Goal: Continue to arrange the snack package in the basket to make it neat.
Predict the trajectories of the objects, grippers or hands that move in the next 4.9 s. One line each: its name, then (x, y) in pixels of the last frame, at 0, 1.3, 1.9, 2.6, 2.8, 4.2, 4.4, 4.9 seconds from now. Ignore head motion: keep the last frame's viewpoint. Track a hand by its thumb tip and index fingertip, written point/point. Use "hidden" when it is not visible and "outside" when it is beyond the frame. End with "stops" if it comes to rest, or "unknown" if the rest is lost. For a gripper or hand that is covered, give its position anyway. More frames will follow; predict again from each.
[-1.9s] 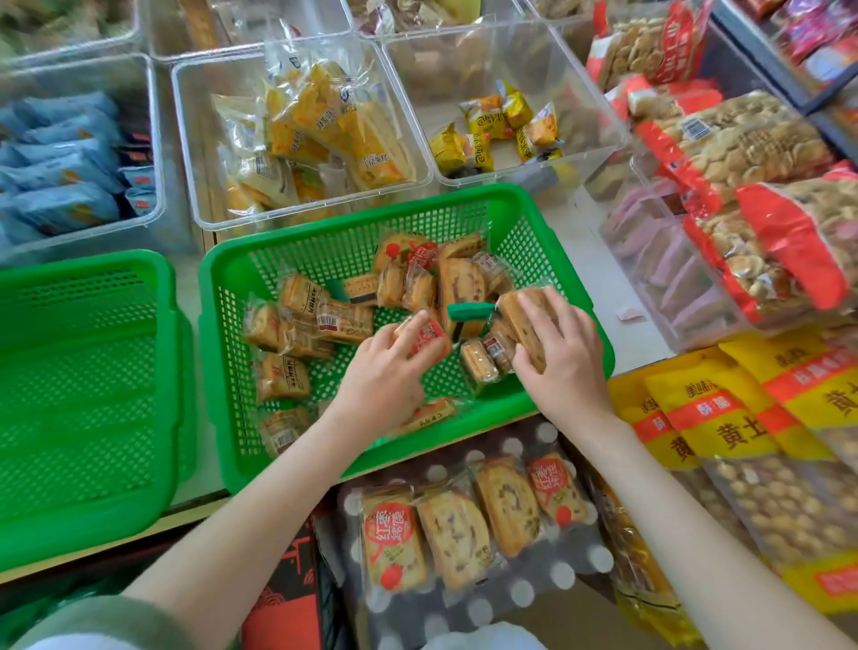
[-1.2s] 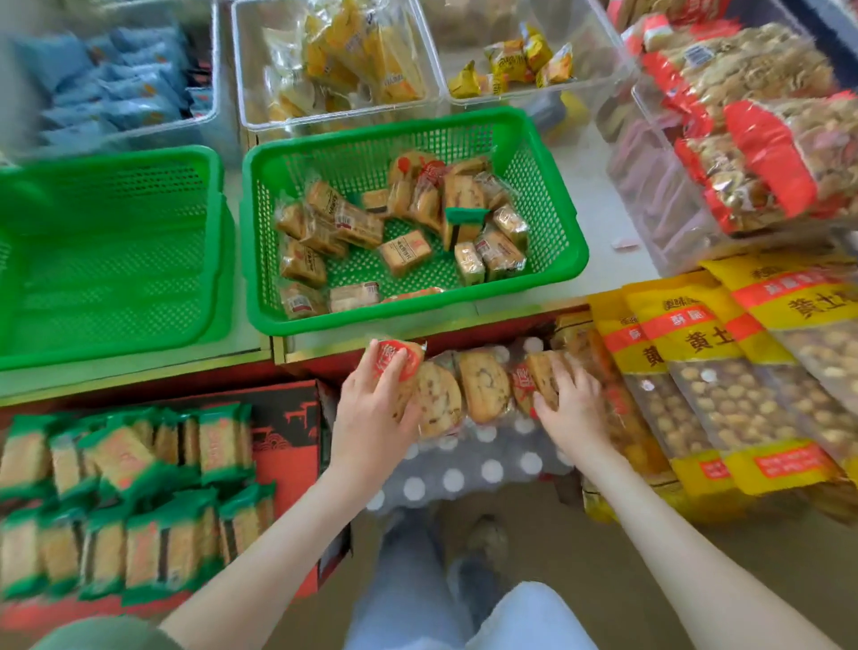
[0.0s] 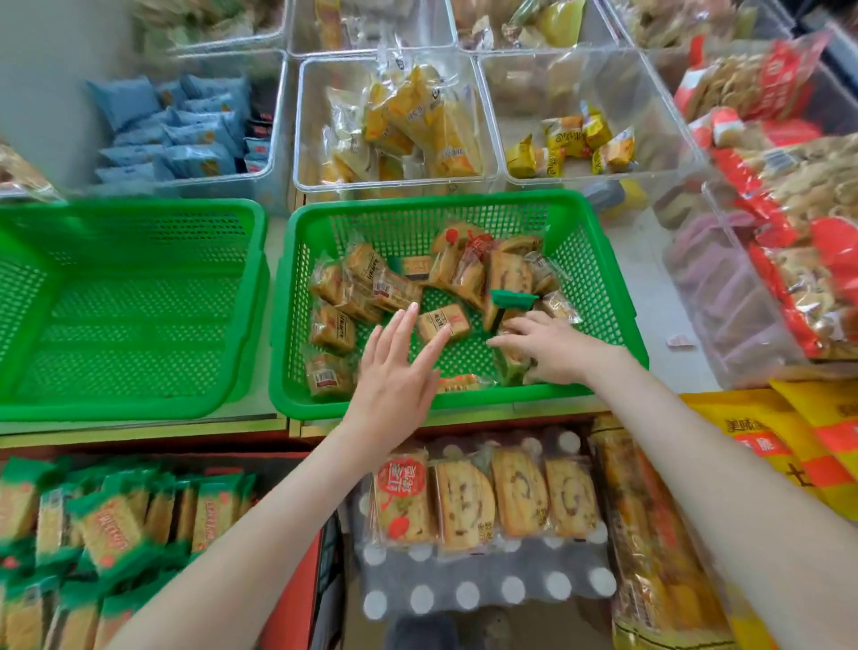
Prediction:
small brown cake pack: hidden (402, 324) (233, 576) outside outside outside stops
small brown cake pack: (511, 359) (484, 351) (330, 515) outside outside outside stops
left hand: (431, 367)/(441, 329) (383, 361)/(373, 306) (222, 635)/(201, 555) outside outside outside/(139, 637) outside/(265, 599) (381, 402)/(397, 361)
right hand: (524, 373)/(488, 335) (504, 359)/(474, 319) (333, 557)/(346, 469) outside outside outside/(246, 627) outside/(415, 611) (506, 384)/(515, 343)

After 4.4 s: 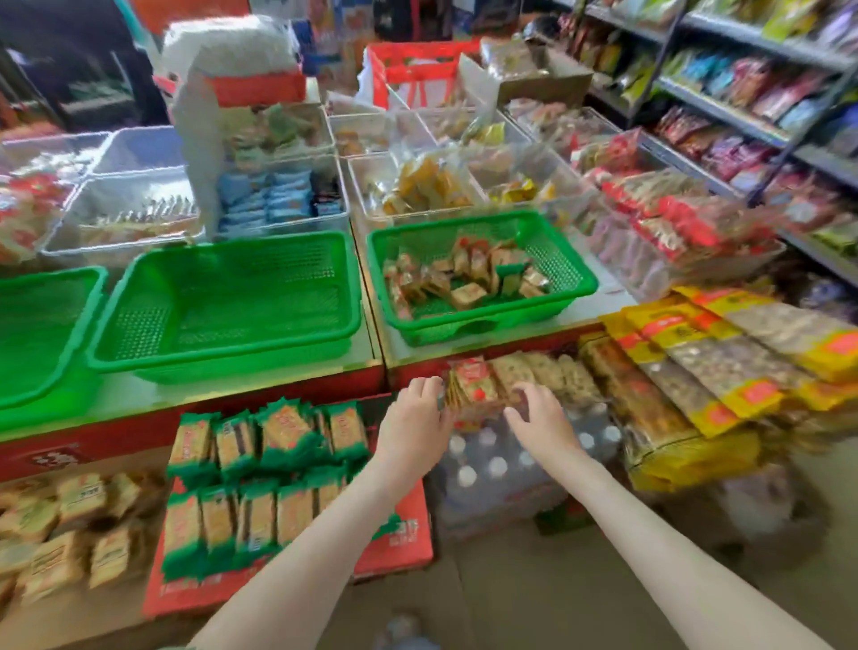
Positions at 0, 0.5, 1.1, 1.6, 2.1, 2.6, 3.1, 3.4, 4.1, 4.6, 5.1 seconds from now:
green-edged cracker pack: (508, 279) (508, 279) (490, 259) (455, 261) (415, 325) (371, 497) stops
small brown cake pack: (433, 282) (433, 282) (433, 282) (433, 282) (433, 282) (433, 282) (433, 282) (433, 282) (435, 278) (437, 276) (366, 303)
small brown cake pack: (468, 295) (468, 295) (468, 295) (468, 295) (468, 295) (468, 295) (468, 295) (468, 295) (468, 295) (475, 282) (409, 288)
left hand: (445, 402)/(436, 374) (450, 321)/(455, 296) (487, 283)/(476, 249) (450, 281)/(438, 254) (414, 341)/(390, 319) (289, 504)/(276, 461) (314, 434)/(311, 393) (367, 372)/(365, 342) (431, 291)/(446, 264) (435, 290)/(435, 262) (374, 305)/(350, 280)
right hand: (505, 404)/(512, 384) (523, 291)/(521, 273) (491, 255)/(494, 253) (460, 262)/(458, 262) (418, 316)/(419, 311) (370, 478)/(373, 462) (370, 429)/(381, 398) (414, 348)/(418, 325) (477, 303)/(447, 283) (483, 294)/(460, 272) (416, 308)/(399, 275)

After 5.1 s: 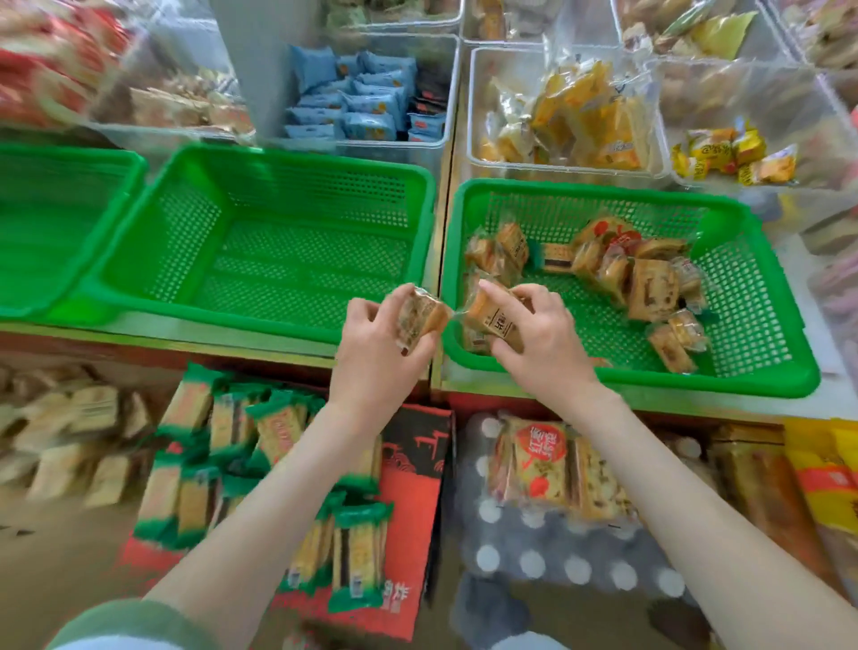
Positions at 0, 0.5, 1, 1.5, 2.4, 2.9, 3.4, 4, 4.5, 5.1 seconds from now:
small brown cake pack: (421, 319) outside outside outside hidden hidden hidden hidden hidden hidden
small brown cake pack: (493, 316) outside outside outside outside stops
raisin cake slice pack: (652, 290) (652, 290) (652, 290) (652, 290) (652, 290) (652, 290) (652, 290) (652, 278) (641, 292) (616, 280)
left hand: (430, 331)/(407, 280) outside outside outside (66, 482)/(81, 438) (355, 499)/(370, 439) (536, 290)/(563, 254) (515, 286)/(535, 272) (524, 314)/(544, 284) (542, 314)/(549, 278)
right hand: (495, 342)/(486, 284) (0, 487)/(11, 405) outside/(20, 373) outside/(16, 375) (70, 468)/(97, 420) (473, 557)/(503, 504) (649, 357)/(662, 319) (633, 306)/(638, 258) (615, 316)/(641, 261) (616, 303)/(634, 236)

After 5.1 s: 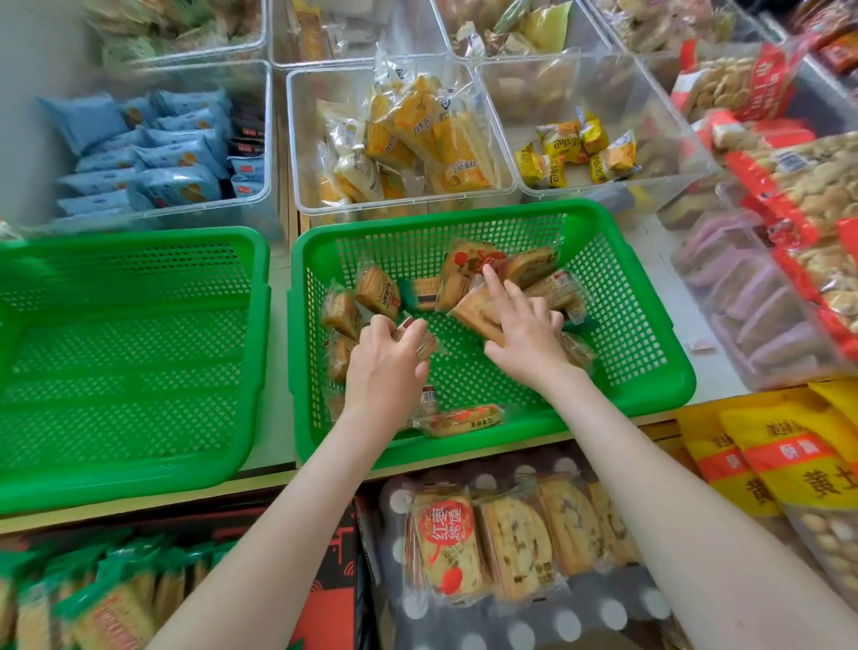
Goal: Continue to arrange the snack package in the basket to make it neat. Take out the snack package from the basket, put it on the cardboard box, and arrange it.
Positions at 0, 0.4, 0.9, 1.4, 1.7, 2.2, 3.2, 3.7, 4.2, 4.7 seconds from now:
small brown cake pack: (416, 339) (468, 379) (473, 531) outside outside outside outside stops
raisin cake slice pack: (485, 314) (560, 391) (588, 516) (605, 517) stops
left hand: (416, 372)/(414, 331) (465, 416)/(464, 365) (474, 575)/(470, 517) outside/(337, 635) outside outside outside outside/(177, 599) (410, 395)/(415, 348) (454, 311)/(494, 266)
right hand: (492, 338)/(491, 265) (555, 425)/(587, 344) (567, 558)/(590, 495) outside/(439, 566) outside outside outside outside/(220, 588) (530, 404)/(541, 343) (493, 332)/(506, 292)

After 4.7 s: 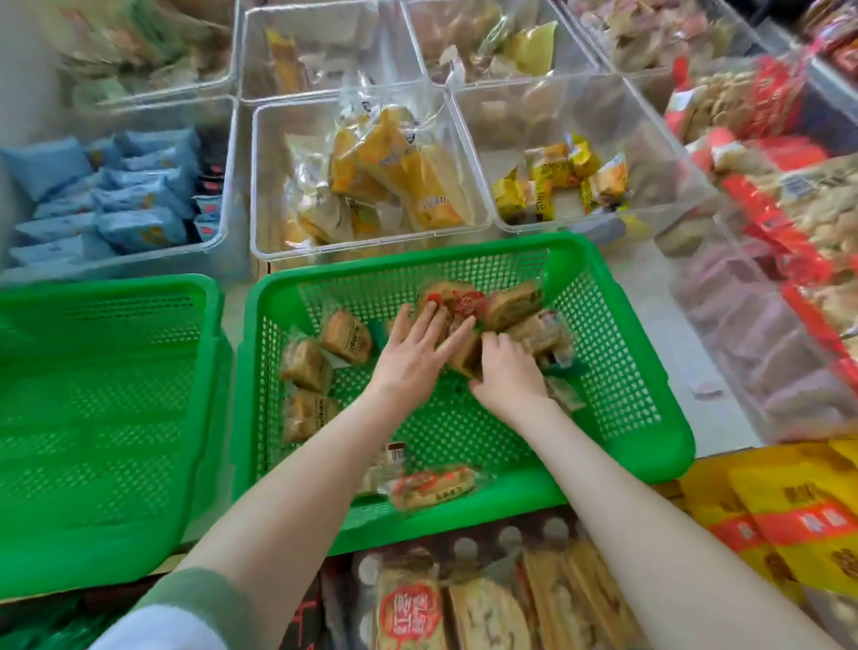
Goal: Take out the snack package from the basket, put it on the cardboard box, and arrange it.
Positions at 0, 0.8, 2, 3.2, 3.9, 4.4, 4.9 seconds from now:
small brown cake pack: (436, 326) (423, 536) outside outside stops
small brown cake pack: (466, 354) (538, 500) outside outside stops
small brown cake pack: (537, 409) (537, 409) (537, 409) (537, 409) (537, 409) (531, 401) (447, 395)
small brown cake pack: (558, 411) (558, 411) hidden hidden hidden hidden (471, 395)
left hand: (428, 355)/(470, 308) (440, 585)/(386, 509) outside outside (440, 449)/(477, 406) (474, 427)/(498, 367) (441, 455)/(407, 358)
right hand: (471, 378)/(486, 333) (531, 549)/(566, 475) outside outside (534, 434)/(538, 366) (551, 431)/(522, 372) (442, 431)/(441, 356)

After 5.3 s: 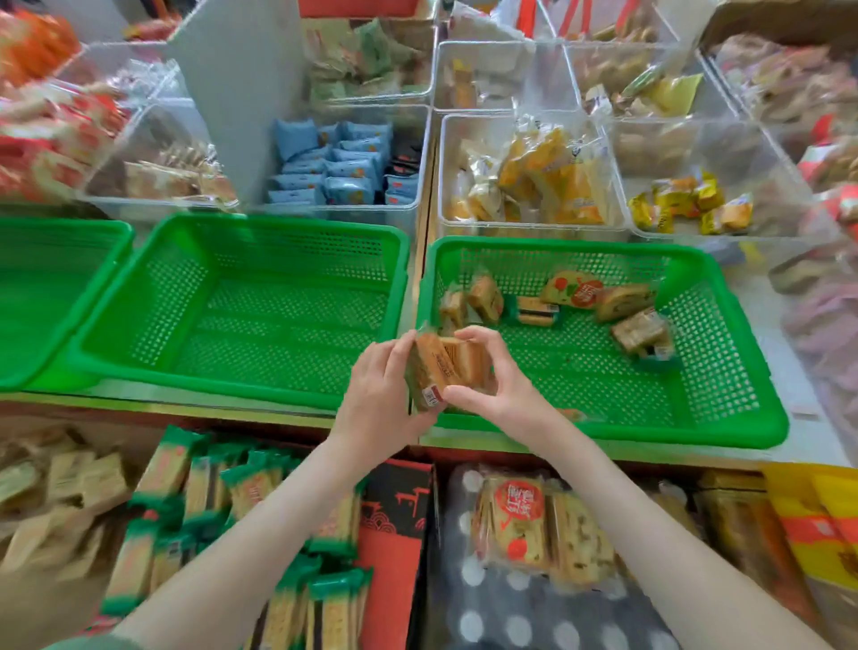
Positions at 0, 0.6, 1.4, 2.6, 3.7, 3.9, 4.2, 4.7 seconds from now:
small brown cake pack: (432, 369) outside outside outside hidden hidden hidden hidden
small brown cake pack: (468, 362) outside outside outside hidden hidden hidden hidden
green-edged cracker pack: (535, 311) (535, 311) (535, 311) (535, 311) (535, 311) (546, 325) (541, 336) (504, 389)
red-label cake slice pack: (572, 290) (572, 290) (572, 290) (572, 290) (572, 290) (573, 294) (570, 310) (579, 356)
left hand: (440, 400)/(413, 333) (24, 506)/outside outside (57, 445)/(70, 412) (524, 327)/(538, 293) (527, 337)/(535, 303) (523, 348)/(527, 314) (491, 417)/(475, 376)
right hand: (440, 388)/(453, 337) (69, 445)/(63, 402) (23, 470)/(37, 438) (100, 427)/(108, 389) (590, 324)/(597, 274) (588, 306)/(594, 272) (597, 319)/(586, 300) (592, 377)/(603, 353)

